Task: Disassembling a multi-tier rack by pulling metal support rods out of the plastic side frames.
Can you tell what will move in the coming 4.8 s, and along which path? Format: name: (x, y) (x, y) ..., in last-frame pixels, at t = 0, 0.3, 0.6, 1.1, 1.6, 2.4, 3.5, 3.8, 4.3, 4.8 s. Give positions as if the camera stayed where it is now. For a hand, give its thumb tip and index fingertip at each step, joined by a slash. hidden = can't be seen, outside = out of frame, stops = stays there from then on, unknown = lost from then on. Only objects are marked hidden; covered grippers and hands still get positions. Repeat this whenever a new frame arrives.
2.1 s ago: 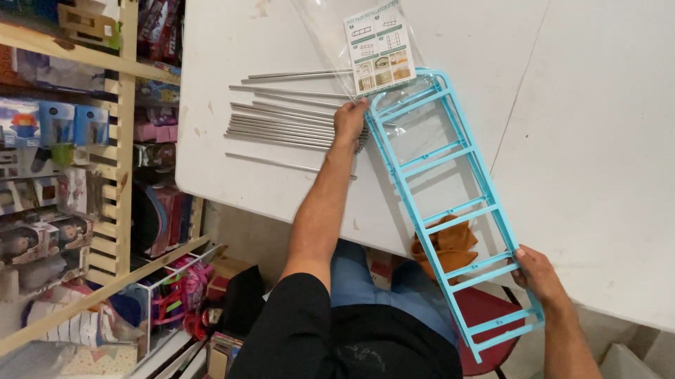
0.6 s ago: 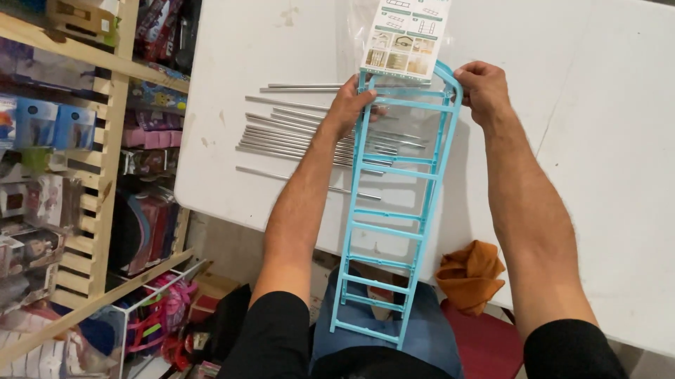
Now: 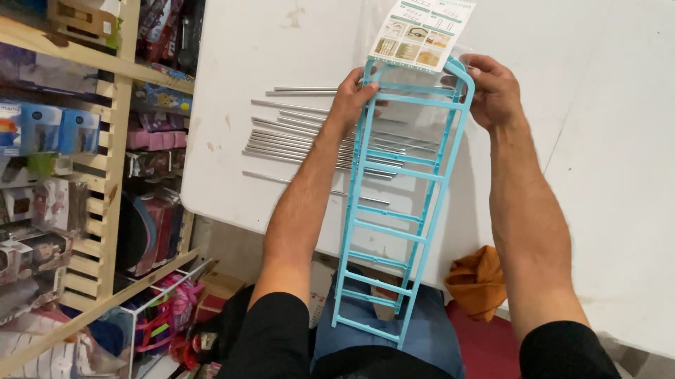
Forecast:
pair of light blue plastic rack side frames: (399, 205) (399, 199) (396, 204) (395, 207) (393, 207) (391, 205) (460, 205) (473, 207) (476, 203) (479, 200)
long clear plastic bag: (411, 40) (414, 36) (414, 37) (414, 44) (414, 47) (408, 64) (559, 73) (573, 76) (574, 77) (570, 83)
printed instruction sheet: (420, 32) (423, 29) (422, 31) (418, 40) (419, 45) (429, 59) (526, 120) (535, 136) (518, 159) (521, 156)
left hand: (377, 83)/(378, 70) (374, 81)/(375, 66) (372, 85)/(374, 69) (375, 98)/(371, 72) (375, 102)/(371, 74) (368, 126)/(364, 96) (429, 180)/(428, 149) (437, 190)/(435, 163) (425, 209)/(422, 186) (428, 212)/(423, 199)
right hand: (467, 69)/(461, 62) (472, 79)/(469, 57) (467, 85)/(464, 61) (463, 82)/(464, 83) (467, 82)/(463, 83) (444, 121)/(447, 111) (507, 196)/(517, 183) (510, 210)/(519, 196) (495, 229)/(501, 218) (497, 219)/(500, 211)

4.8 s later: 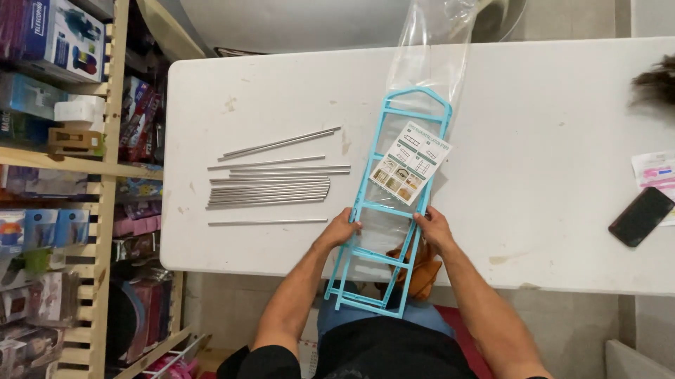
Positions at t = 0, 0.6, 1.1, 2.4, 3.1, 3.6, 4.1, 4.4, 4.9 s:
pair of light blue plastic rack side frames: (394, 202) (405, 210) (403, 205) (399, 202) (403, 208) (400, 208) (400, 203) (399, 201) (399, 189)
long clear plastic bag: (420, 107) (419, 122) (411, 118) (401, 125) (409, 133) (404, 135) (401, 156) (399, 196) (399, 189)
printed instruction sheet: (411, 162) (418, 168) (414, 174) (403, 186) (409, 203) (402, 209) (402, 231) (403, 269) (406, 239)
left hand: (358, 220)/(355, 213) (385, 162)/(383, 157) (375, 174)/(372, 166) (361, 91)/(363, 91) (360, 127)/(379, 134) (366, 164)/(371, 160) (369, 207)/(371, 202) (371, 242)/(373, 239) (375, 241)/(367, 230)
right hand: (411, 212)/(416, 207) (445, 178)/(431, 182) (427, 186)/(429, 189) (438, 115)/(428, 118) (450, 139)/(434, 148) (437, 168)/(428, 171) (431, 206)/(422, 212) (431, 241)/(423, 245) (429, 248)/(426, 248)

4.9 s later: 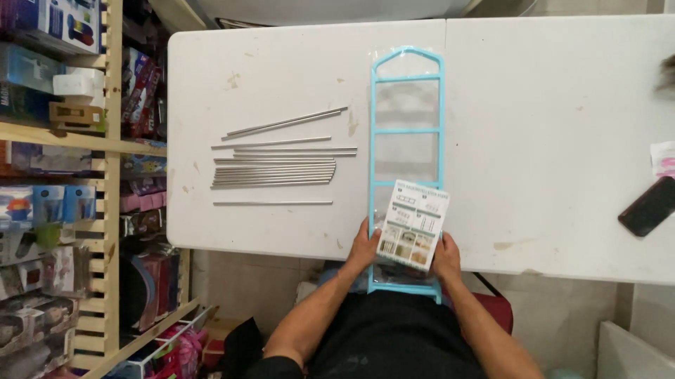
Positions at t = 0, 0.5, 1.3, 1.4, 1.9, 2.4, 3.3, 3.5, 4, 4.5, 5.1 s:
pair of light blue plastic rack side frames: (407, 174) (403, 149) (353, 86) (337, 80) (367, 77) (378, 71) (416, 144) (432, 140) (415, 164) (379, 167) (420, 172)
long clear plastic bag: (407, 174) (403, 149) (351, 76) (335, 72) (368, 83) (379, 83) (414, 151) (436, 150) (423, 163) (381, 146) (427, 158)
printed instruction sheet: (412, 224) (410, 188) (454, 233) (482, 211) (456, 206) stops
left hand: (380, 226)/(373, 214) (380, 193)/(372, 179) (336, 146)/(329, 136) (325, 142)/(325, 136) (335, 147)/(331, 130) (341, 140)/(337, 119) (334, 134)/(351, 149) (347, 157)/(347, 112) (373, 156)/(358, 136) (409, 168)/(369, 165) (430, 131)/(425, 129)
right hand: (435, 234)/(431, 234) (429, 200)/(441, 188) (476, 217)/(479, 212) (498, 185)/(506, 187) (452, 176)/(467, 147) (420, 165)/(419, 164) (454, 184)/(464, 176) (479, 131)/(494, 133) (559, 100)/(598, 102) (421, 193)/(481, 130) (490, 124)/(533, 92)

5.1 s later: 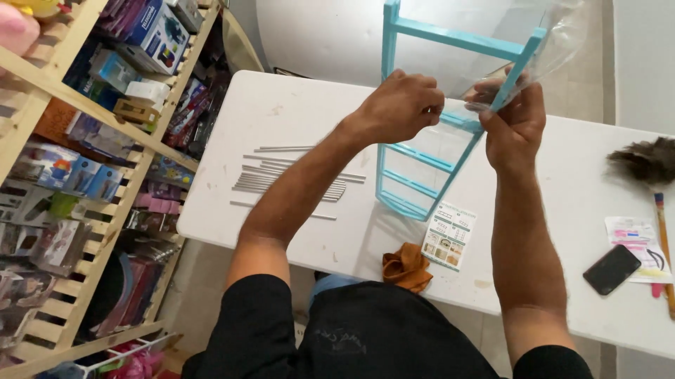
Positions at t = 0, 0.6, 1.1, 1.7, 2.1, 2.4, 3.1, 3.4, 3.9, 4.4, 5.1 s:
pair of light blue plastic rack side frames: (428, 142) (423, 144) (410, 143) (394, 138) (372, 114) (362, 122) (406, 123) (386, 125) (377, 142) (367, 141) (366, 121)
long clear plastic bag: (435, 132) (429, 139) (412, 139) (395, 128) (375, 104) (369, 115) (422, 115) (401, 120) (392, 137) (381, 138) (380, 117)
left hand: (439, 116)/(435, 115) (433, 117)/(441, 111) (424, 97)/(434, 96) (431, 46)/(445, 37) outside outside (388, 94)/(396, 83) (369, 100)/(376, 89) (381, 90)/(385, 91) (370, 57)/(374, 60) (316, 23)/outside
right hand: (478, 108)/(503, 80) (460, 133)/(482, 92) (448, 133)/(472, 97) (461, 50)/outside (403, 9)/outside (420, 38)/(412, 32) (486, 96)/(487, 80) (431, 39)/(459, 10) (390, 56)/(407, 57) (395, 68)/(417, 15) (450, 61)/(464, 82)

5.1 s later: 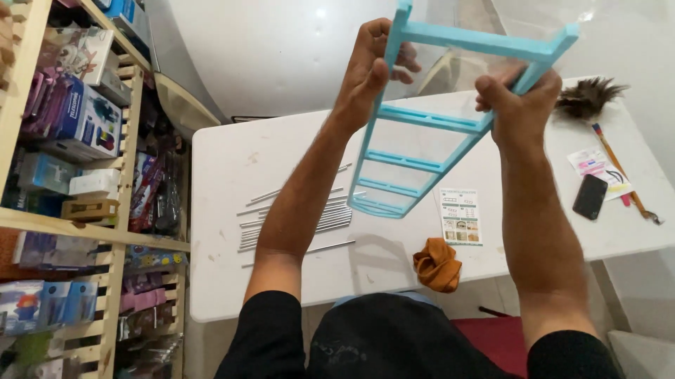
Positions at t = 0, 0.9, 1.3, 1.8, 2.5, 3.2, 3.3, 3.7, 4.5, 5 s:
pair of light blue plastic rack side frames: (418, 145) (339, 256) (339, 267) stops
long clear plastic bag: (422, 137) (352, 249) (351, 261) stops
bundle of metal rods: (295, 221) (295, 221) (295, 221) (305, 220) (309, 221) (313, 232) (309, 226) (315, 209) (338, 235) (408, 228)
left hand: (378, 73)/(394, 35) (269, 267)/(270, 259) (272, 260)/(281, 260) (285, 210)/(288, 196) (306, 226)/(296, 211) (308, 237)/(302, 224) (306, 230)/(301, 221) (309, 221)/(318, 208) (336, 252)/(335, 248) (390, 223)/(399, 209)
right hand: (477, 72)/(497, 87) (405, 244)/(405, 253) (399, 275)/(400, 285) (331, 278)/(336, 276) (312, 221)/(317, 231) (310, 213)/(314, 219) (312, 210)/(317, 215) (351, 134)/(356, 127) (350, 180)/(351, 158) (420, 235)/(418, 223)

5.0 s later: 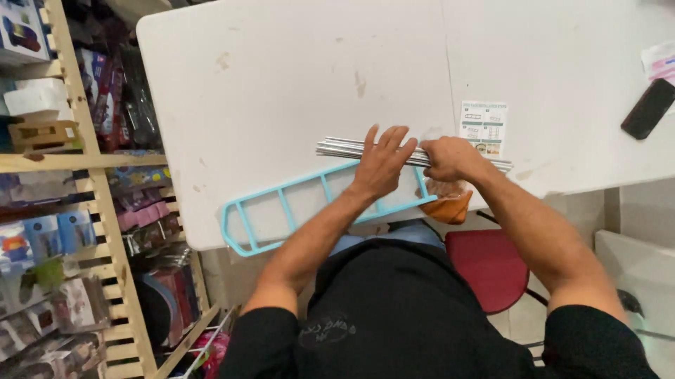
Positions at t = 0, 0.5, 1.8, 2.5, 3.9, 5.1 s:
pair of light blue plastic rack side frames: (327, 202) (313, 181) (290, 115) (290, 112) (279, 110) (282, 114)
long clear plastic bag: (340, 198) (330, 176) (309, 121) (309, 121) (295, 116) (296, 119)
bundle of metal rods: (413, 156) (469, 155) (434, 187) (411, 174) (391, 173) (371, 170)
left hand: (393, 161)/(405, 147) (372, 194)/(377, 189) (373, 177)/(369, 178) (367, 192)/(367, 192) (331, 119)/(330, 124) (323, 118)/(332, 112)
right hand: (427, 173)/(426, 157) (506, 186)/(510, 175) (449, 205)/(444, 199) (420, 191)/(418, 186) (395, 193)/(393, 185) (379, 181)/(373, 176)

